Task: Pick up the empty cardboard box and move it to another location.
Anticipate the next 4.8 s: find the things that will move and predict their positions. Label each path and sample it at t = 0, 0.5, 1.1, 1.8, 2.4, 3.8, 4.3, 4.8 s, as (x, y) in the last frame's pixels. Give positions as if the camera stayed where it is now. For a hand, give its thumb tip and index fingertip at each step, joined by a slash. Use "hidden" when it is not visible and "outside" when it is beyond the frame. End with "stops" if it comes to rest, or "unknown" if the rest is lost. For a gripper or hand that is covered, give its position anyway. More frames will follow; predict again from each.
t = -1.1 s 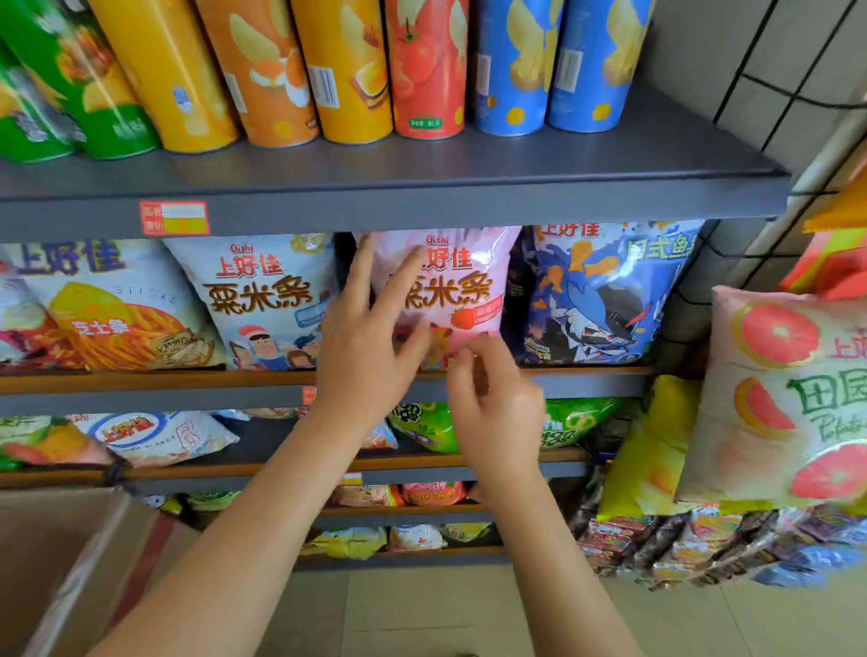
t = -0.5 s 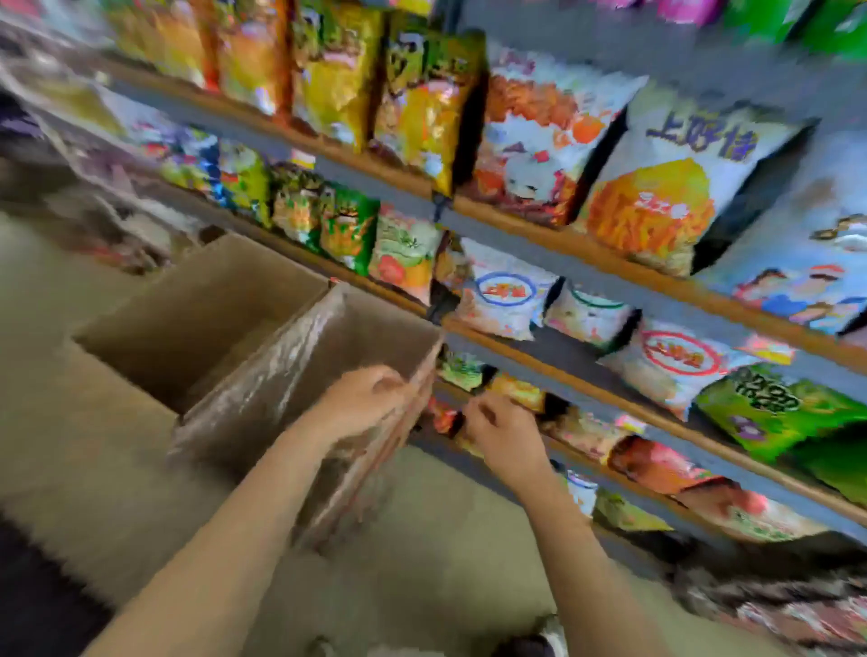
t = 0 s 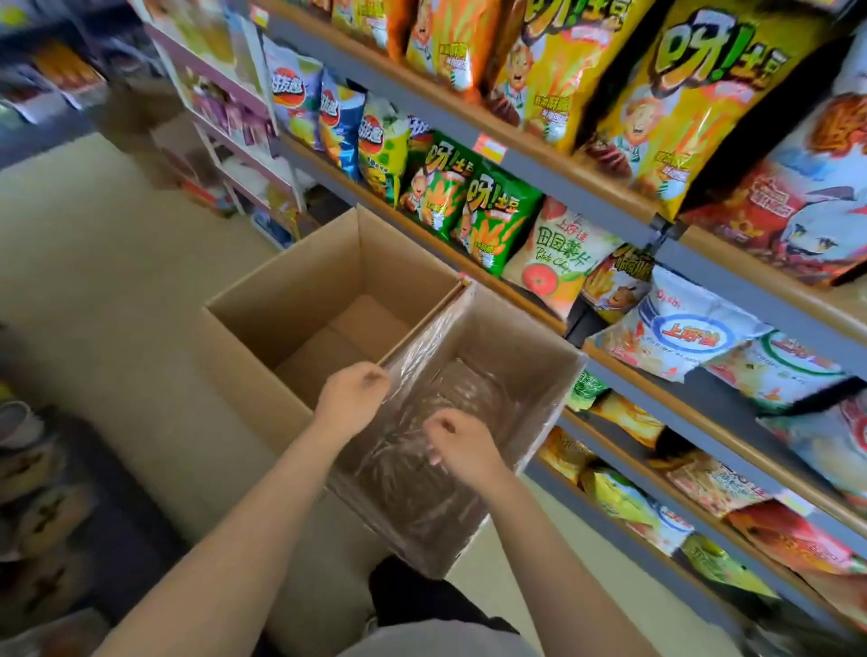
plain brown cardboard box: (329, 325) (329, 325) (329, 306) (290, 282) (122, 258) outside outside outside
plastic-lined cardboard box: (458, 417) (458, 417) (466, 438) (434, 420) (320, 306) outside outside outside
left hand: (384, 386)/(391, 389) (392, 367)/(376, 364) (379, 354)/(379, 343) (339, 311)/(339, 305) (174, 250)/(181, 246) outside outside outside
right hand: (430, 423)/(424, 438) (400, 347)/(404, 369) (391, 358)/(396, 381) (372, 344)/(366, 367) (216, 247)/(219, 264) outside outside outside

